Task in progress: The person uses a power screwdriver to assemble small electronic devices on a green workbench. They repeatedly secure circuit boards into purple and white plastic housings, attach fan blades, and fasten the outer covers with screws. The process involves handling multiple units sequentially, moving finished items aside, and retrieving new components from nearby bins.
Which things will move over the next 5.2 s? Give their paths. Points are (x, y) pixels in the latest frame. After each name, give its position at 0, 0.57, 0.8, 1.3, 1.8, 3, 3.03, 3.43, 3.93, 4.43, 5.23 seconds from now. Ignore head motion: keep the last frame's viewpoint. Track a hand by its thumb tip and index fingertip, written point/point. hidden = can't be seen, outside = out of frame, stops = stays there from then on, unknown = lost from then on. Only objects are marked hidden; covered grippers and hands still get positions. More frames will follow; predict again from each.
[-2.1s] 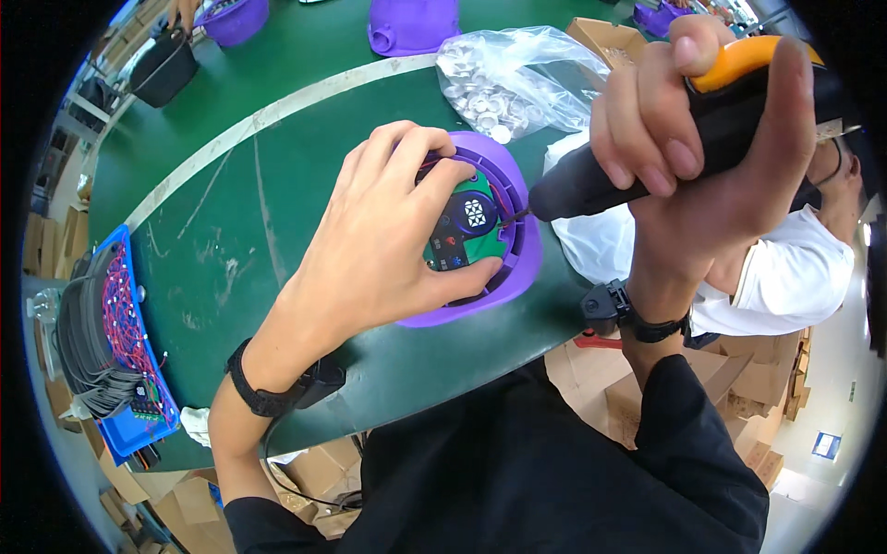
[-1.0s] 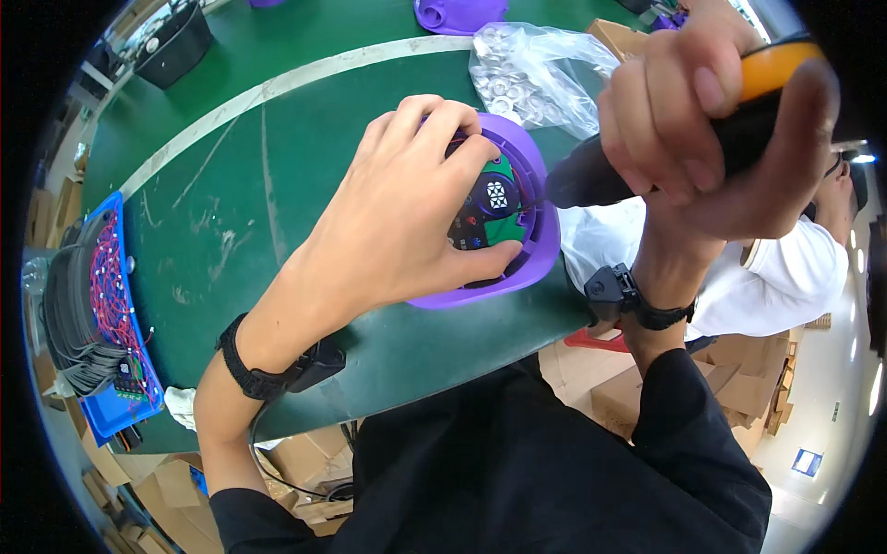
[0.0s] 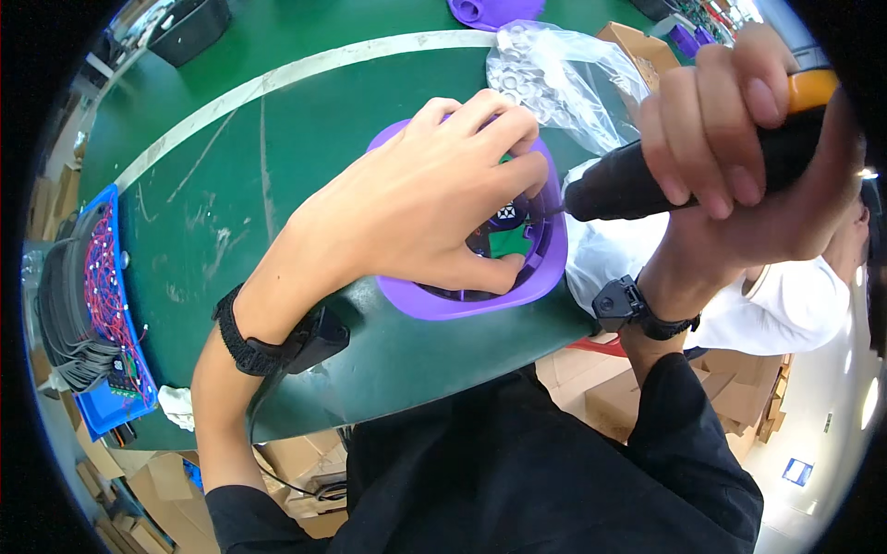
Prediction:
black and orange power screwdriver: (721, 159) (727, 177) (740, 175) (669, 47) (631, 20) outside outside (714, 32) (588, 88) (548, 105) (548, 105)
purple fan housing: (474, 222) (469, 220) (471, 218) (472, 213) (466, 210) (464, 213) (465, 211) (471, 212) (481, 194) stops
green circuit board with digital display: (502, 224) (506, 224) (502, 221) (476, 208) (480, 209) (471, 204) (471, 203) (485, 204) (470, 172) (446, 163) (421, 157)
left hand: (496, 253)/(518, 188) (503, 250)/(519, 187) (496, 249)/(535, 169) (429, 261)/(423, 148) (477, 280)/(421, 199) (480, 245)/(414, 185) (481, 245)/(416, 184) (491, 245)/(433, 182) (440, 160)/(427, 147) (402, 131)/(404, 106) (413, 131)/(405, 93)

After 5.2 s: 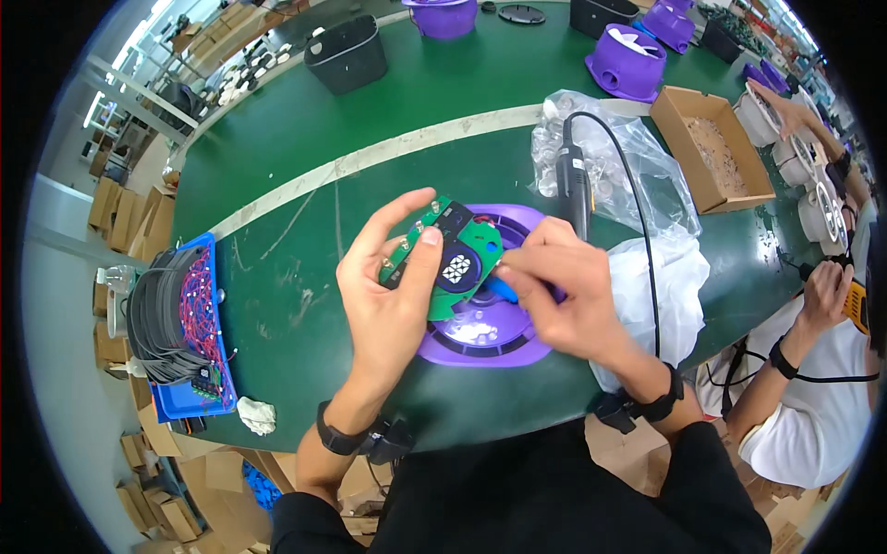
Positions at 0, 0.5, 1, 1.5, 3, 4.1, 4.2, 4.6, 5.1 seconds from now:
black and orange power screwdriver: (575, 191) (575, 191) (575, 191) (575, 191) (575, 191) (519, 80) (526, 88) (514, 99) (514, 103)
purple fan housing: (488, 288) (488, 288) (488, 288) (476, 279) (415, 196) (445, 208) (449, 207) (453, 206) hidden
green circuit board with digital display: (446, 258) (442, 259) (452, 246) (472, 276) hidden hidden hidden hidden hidden
blue battery pack: (502, 288) (504, 253) (538, 229) (440, 427) hidden hidden hidden hidden hidden
left hand: (437, 238)/(433, 202) (430, 236)/(428, 215) (429, 233)/(426, 200) (452, 459)/(439, 380) (368, 208)/(385, 188) (444, 229)/(445, 133) (438, 231)/(447, 131) (437, 229)/(453, 130) unknown
right hand: (504, 275)/(504, 270) (504, 283)/(498, 272) (613, 206)/(591, 201) (593, 343)/(550, 302) (631, 364)/(628, 350) (489, 4)/(472, 15) outside/(479, 5) outside/(493, 15) outside/(480, 15)

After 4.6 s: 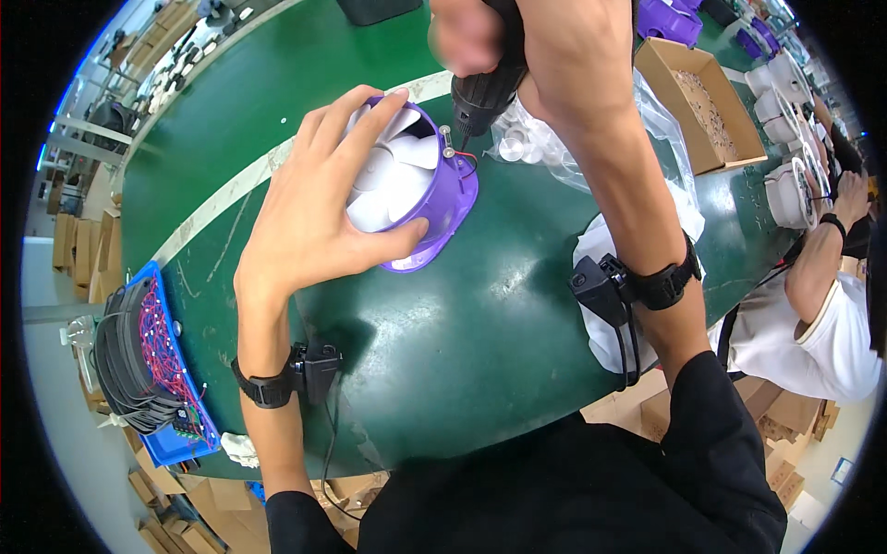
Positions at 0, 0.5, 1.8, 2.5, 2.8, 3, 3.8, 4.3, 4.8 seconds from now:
black and orange power screwdriver: (502, 48) (496, 57) outside (402, 80) (378, 126) (357, 140) (364, 105) outside outside
purple fan housing: (412, 187) hidden (410, 190) (389, 195) (394, 192) (393, 192) (393, 192) (399, 195) (368, 181)

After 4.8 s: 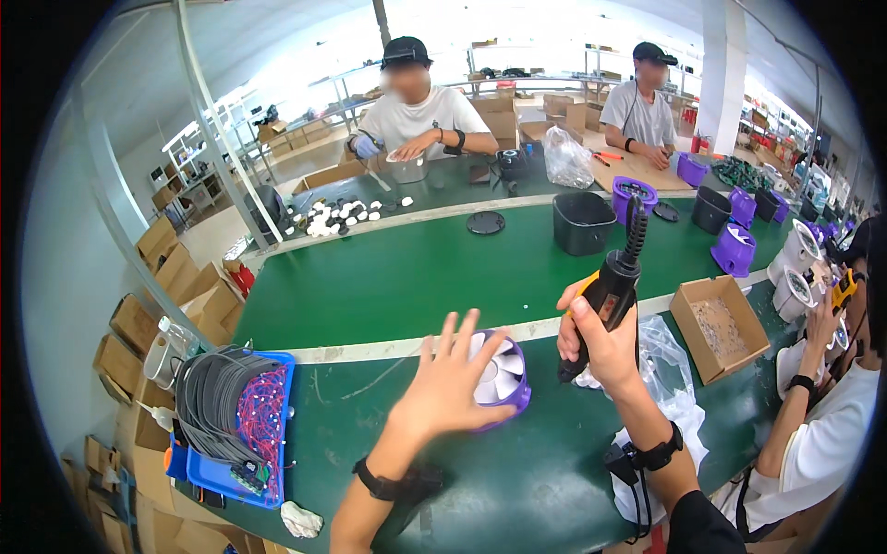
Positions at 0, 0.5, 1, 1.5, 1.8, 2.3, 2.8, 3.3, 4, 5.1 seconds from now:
black and orange power screwdriver: (600, 312) (586, 304) (649, 294) (591, 291) (597, 294) (549, 295) (567, 299) (595, 268) (656, 276) (563, 298)
purple fan housing: (491, 379) (485, 374) (489, 380) (495, 380) (496, 380) (497, 381) (499, 383) (483, 385) (484, 388) (473, 388)
left hand: (508, 407)/(494, 333) (492, 396)/(498, 328) (493, 401)/(512, 338) (494, 404)/(517, 346) (494, 404)/(518, 347) (495, 403)/(517, 346) (501, 410)/(520, 351) (490, 403)/(504, 345) (497, 396)/(511, 338) (488, 391)/(488, 329)
right hand: (567, 297)/(564, 308) (555, 284)/(555, 312) (651, 248)/(624, 272) (578, 252)/(564, 271) (583, 254)/(568, 273) (506, 298)/(525, 309) (529, 282)/(541, 313) (565, 241)/(564, 255) (654, 215)/(645, 231) (530, 276)/(529, 304)

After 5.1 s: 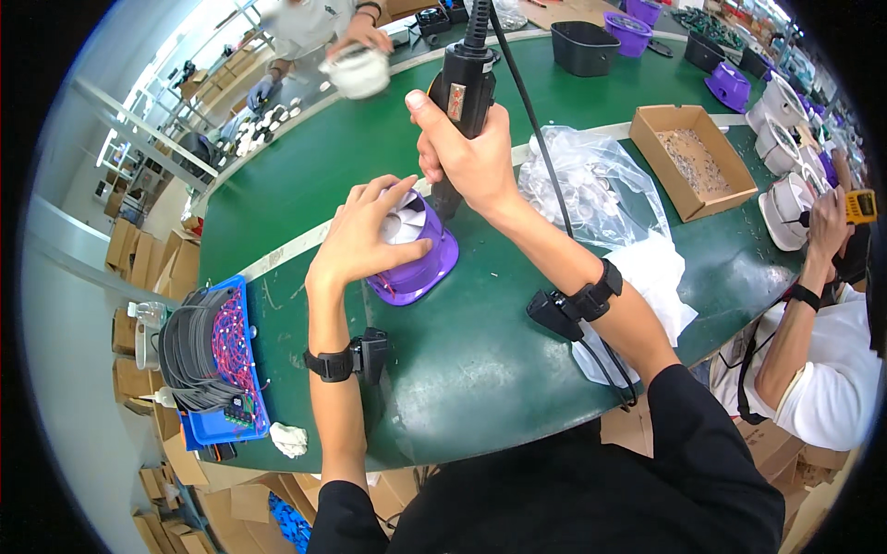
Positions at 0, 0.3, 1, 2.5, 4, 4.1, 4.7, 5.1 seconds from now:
black and orange power screwdriver: (460, 118) (444, 123) (418, 128) (587, 196) (631, 170) (642, 167) (613, 72) (522, 93)
purple fan housing: (410, 249) (411, 251) (412, 256) (444, 83) stops
white fan housing with circuit board: (358, 71) (358, 71) (358, 71) (358, 71) (398, 304) (402, 300) (412, 276) (493, 238)
left hand: (422, 249)/(411, 181) (424, 251)/(410, 188) (422, 251)/(416, 200) (392, 166)/(380, 165) (416, 308)/(389, 227) (429, 323)/(403, 221) (444, 321)/(428, 204) (464, 313)/(448, 199)
right hand: (407, 100)/(421, 134) (390, 120)/(414, 146) (362, 139)/(395, 163) (582, 208)/(598, 187) (622, 143)/(614, 138) (628, 128)/(617, 124) (576, 48)/outside (455, 53)/(448, 56)

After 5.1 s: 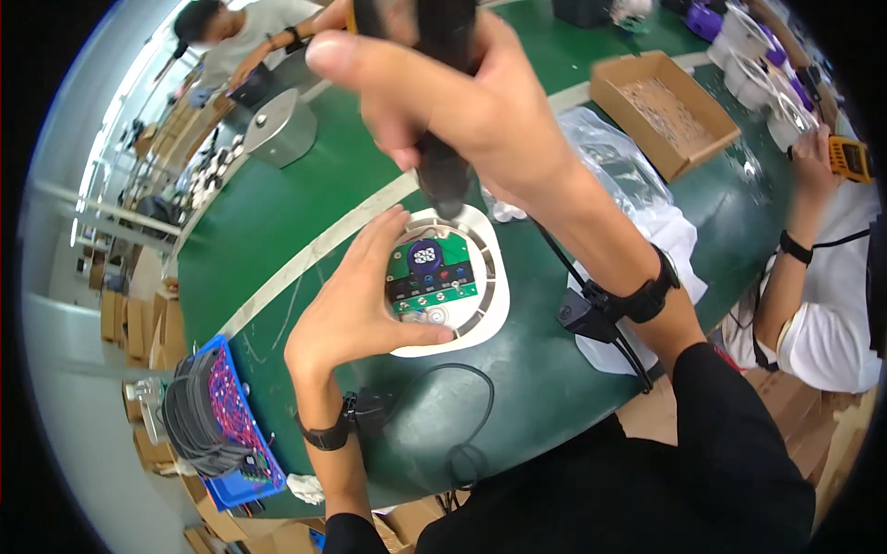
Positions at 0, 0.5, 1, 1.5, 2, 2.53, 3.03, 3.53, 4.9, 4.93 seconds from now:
black and orange power screwdriver: (432, 83) (447, 136) (435, 146) (428, 151) (369, 144) (400, 134) (400, 160) (414, 162) (375, 222) (373, 225)
white fan housing with circuit board: (441, 280) (453, 288) (457, 288) (457, 288) (456, 290) (455, 285) (467, 283) (483, 275) (403, 280) (405, 280)
left hand: (443, 340)/(401, 216) (446, 355)/(447, 226) (448, 352)/(446, 225) (450, 354)/(446, 226) (449, 348)/(447, 230) (455, 313)/(424, 234) (485, 300)/(444, 240) (493, 291)/(451, 231) (413, 310)/(380, 262) (413, 310)/(380, 260)
right hand: (313, 62)/(327, 64) outside/(391, 53) (325, 9)/(376, 75) (323, 16)/(364, 80) (240, 138)/(324, 174) (268, 100)/(347, 137) (248, 104)/(333, 135) outside/(360, 64) (242, 149)/(276, 177) (237, 141)/(275, 172)

